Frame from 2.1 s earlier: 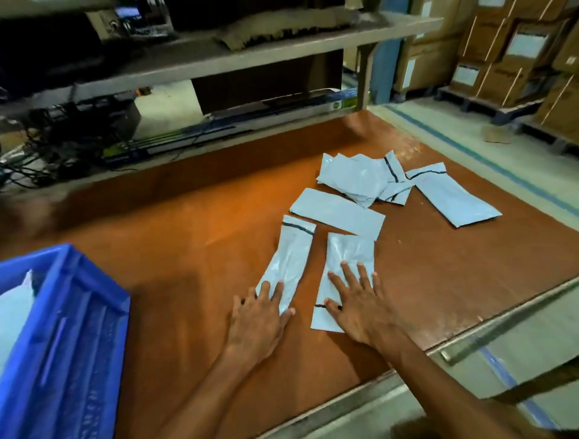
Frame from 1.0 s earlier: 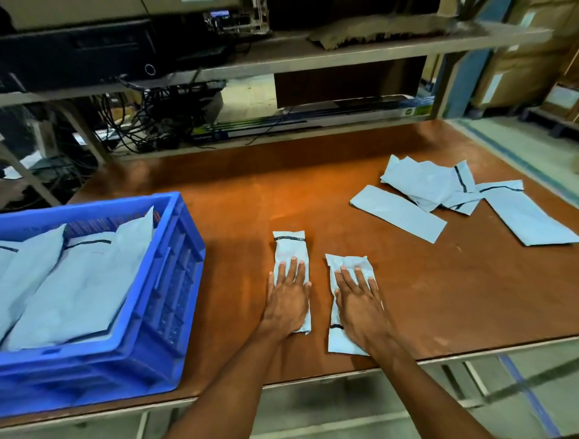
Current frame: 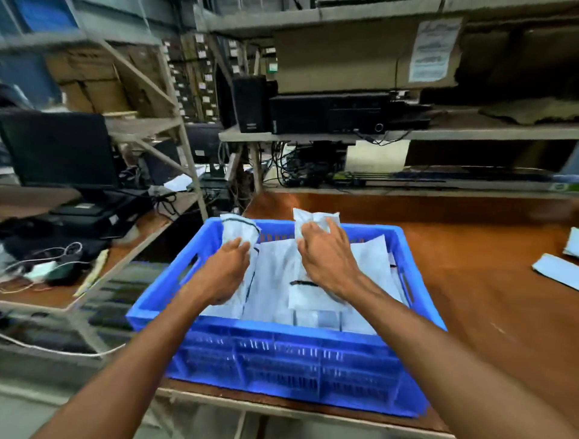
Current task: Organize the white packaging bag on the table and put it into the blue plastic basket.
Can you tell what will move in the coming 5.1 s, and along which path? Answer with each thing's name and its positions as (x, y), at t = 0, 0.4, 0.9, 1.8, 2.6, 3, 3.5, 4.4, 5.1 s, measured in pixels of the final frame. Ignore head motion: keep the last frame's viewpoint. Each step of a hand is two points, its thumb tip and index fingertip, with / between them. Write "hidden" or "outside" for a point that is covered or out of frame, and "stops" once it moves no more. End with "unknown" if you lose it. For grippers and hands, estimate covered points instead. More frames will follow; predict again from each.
white packaging bag: (317, 261) (321, 283) (318, 279) (318, 279) (318, 279) (318, 279) (318, 279) hidden hidden
white packaging bag: (559, 270) (559, 270) (559, 270) outside (496, 325) (488, 322) (473, 308) (316, 284) (317, 291)
white packaging bag: outside outside outside outside (574, 327) outside (552, 321) (367, 280) (373, 283)
left hand: (243, 255)/(244, 244) (249, 284)/(244, 258) (357, 221)/(351, 201) outside (538, 325)/(507, 302) (532, 326)/(506, 300) (503, 316)/(488, 303) (334, 287)/(324, 266) (560, 314)/(541, 283)
right hand: (302, 237)/(307, 239) (295, 290)/(308, 264) (406, 210)/(404, 198) outside outside outside/(558, 304) (563, 321)/(542, 303) (347, 291)/(354, 271) (564, 311)/(554, 300)

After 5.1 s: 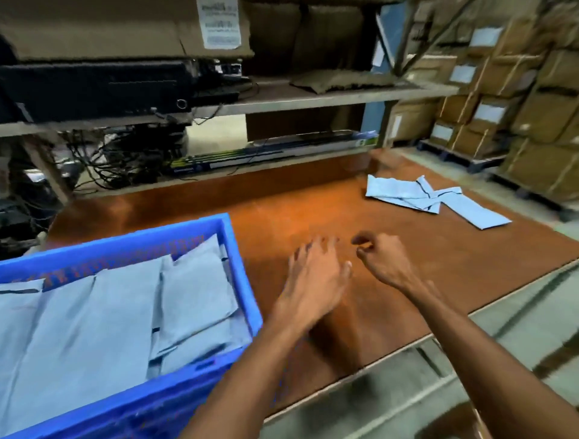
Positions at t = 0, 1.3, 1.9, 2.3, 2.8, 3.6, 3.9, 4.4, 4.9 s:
white packaging bag: (398, 188) (381, 210) (324, 308) (325, 311) (323, 316) outside outside outside outside
white packaging bag: (472, 208) (453, 216) (383, 293) (383, 295) (384, 301) (71, 294) (69, 335) (87, 338) (64, 333)
left hand: (350, 262)/(337, 238) (411, 223)/(400, 220) (346, 300)/(328, 300) (360, 310)/(341, 287) (353, 336)/(339, 322) outside outside outside (302, 251)/(297, 224)
right hand: (358, 252)/(352, 245) (435, 219)/(429, 215) (369, 302)/(364, 285) (363, 304)/(360, 278) (383, 305)/(360, 285) (30, 290)/(44, 271) (36, 332)/(56, 325) (27, 348)/(60, 311) (317, 223)/(313, 224)

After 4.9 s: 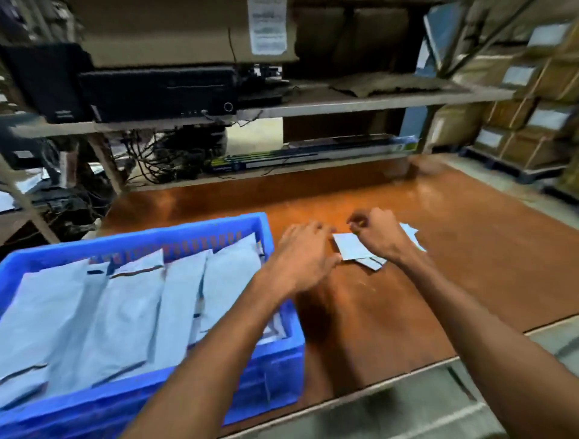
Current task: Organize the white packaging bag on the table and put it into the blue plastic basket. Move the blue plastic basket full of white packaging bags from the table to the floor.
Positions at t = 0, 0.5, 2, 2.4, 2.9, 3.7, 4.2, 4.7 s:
white packaging bag: (362, 244) (371, 245) (333, 310) (337, 279) (165, 257) outside stops
white packaging bag: (373, 262) (373, 262) (404, 291) (406, 281) (213, 265) outside stops
blue plastic basket: (149, 330) (149, 330) (149, 330) (149, 330) (149, 330) (134, 350) (148, 351) (372, 396)
left hand: (339, 254)/(334, 227) (389, 257)/(381, 240) (363, 306)/(352, 305) (367, 281)/(359, 269) (177, 262)/(172, 247) outside outside (218, 278)/(222, 235)
right hand: (354, 227)/(349, 229) (426, 263)/(415, 252) (390, 292)/(383, 274) (396, 270)/(385, 254) (191, 257)/(197, 230) (260, 270)/(268, 248) (282, 274)/(273, 249) outside

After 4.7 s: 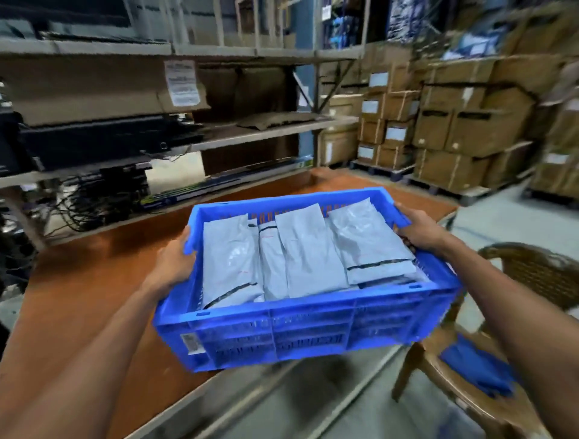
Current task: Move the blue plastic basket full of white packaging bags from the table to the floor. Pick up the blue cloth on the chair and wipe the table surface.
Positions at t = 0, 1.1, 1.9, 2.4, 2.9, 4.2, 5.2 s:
blue plastic basket: (306, 279) outside outside outside outside outside hidden
blue cloth: (479, 365) (479, 365) (479, 365) (479, 365) (479, 365) (502, 345) (334, 306)
left hand: (194, 254)/(188, 227) outside outside/(562, 431) outside (557, 416)/(560, 412) (496, 346)/(499, 330) (314, 300)/(324, 292)
right hand: (399, 232)/(394, 206) outside outside outside outside (509, 346)/(498, 334) (361, 265)/(346, 258)

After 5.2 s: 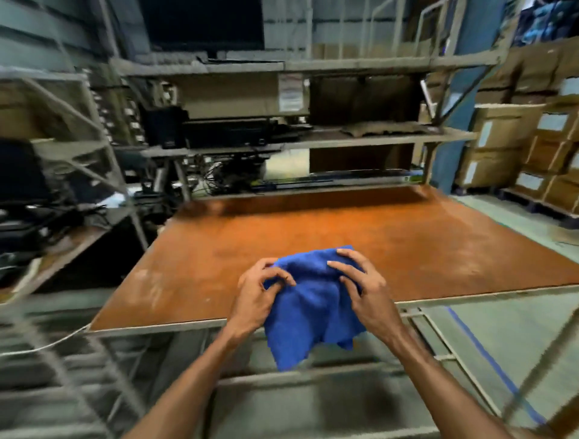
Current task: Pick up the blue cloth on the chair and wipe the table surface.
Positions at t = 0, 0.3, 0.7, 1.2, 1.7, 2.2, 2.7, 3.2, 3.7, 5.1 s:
blue cloth: (312, 303) (221, 301) (206, 280) (207, 250) (213, 248) (216, 224) (209, 214) (230, 212) (230, 231) (200, 283)
left hand: (283, 284)/(291, 281) (191, 313)/(188, 271) (165, 271)/(174, 251) (177, 236)/(188, 228) (183, 230)/(183, 228) (179, 224)/(177, 221) (179, 224)/(176, 218) (180, 223)/(176, 218) (180, 224)/(177, 221) (162, 253)/(164, 248)
right hand: (346, 276)/(331, 263) (235, 271)/(215, 264) (219, 254)/(204, 246) (219, 223)/(211, 220) (192, 232)/(199, 224) (195, 215)/(197, 209) (191, 208)/(193, 203) (210, 206)/(213, 201) (209, 221)/(212, 214) (172, 272)/(172, 260)

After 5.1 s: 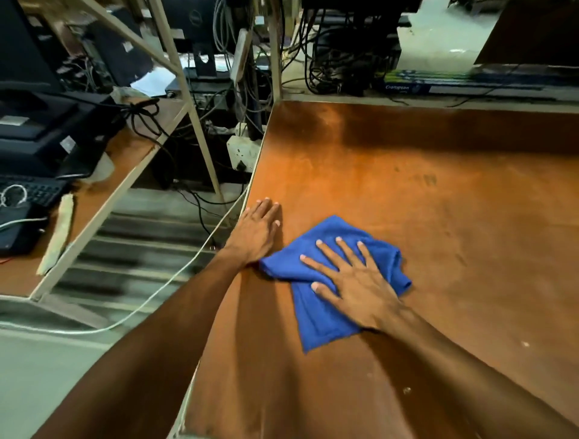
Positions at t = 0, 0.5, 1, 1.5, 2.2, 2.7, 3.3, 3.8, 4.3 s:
blue cloth: (335, 279) (258, 378) (345, 364) (463, 294) (451, 172) (433, 154) (417, 120) (441, 124) (455, 169)
left hand: (277, 222)/(274, 205) (277, 245)/(275, 220) (300, 262)/(293, 231) (345, 244)/(336, 219) (367, 198)/(356, 177) (370, 150)/(361, 138) (372, 144)/(363, 131) (373, 144)/(364, 130) (383, 155)/(367, 146)
right hand: (315, 284)/(307, 252) (235, 388)/(224, 345) (320, 372)/(314, 327) (436, 288)/(437, 256) (429, 167)/(431, 154) (415, 150)/(413, 136) (401, 114)/(408, 106) (420, 120)/(427, 110) (437, 166)/(433, 150)

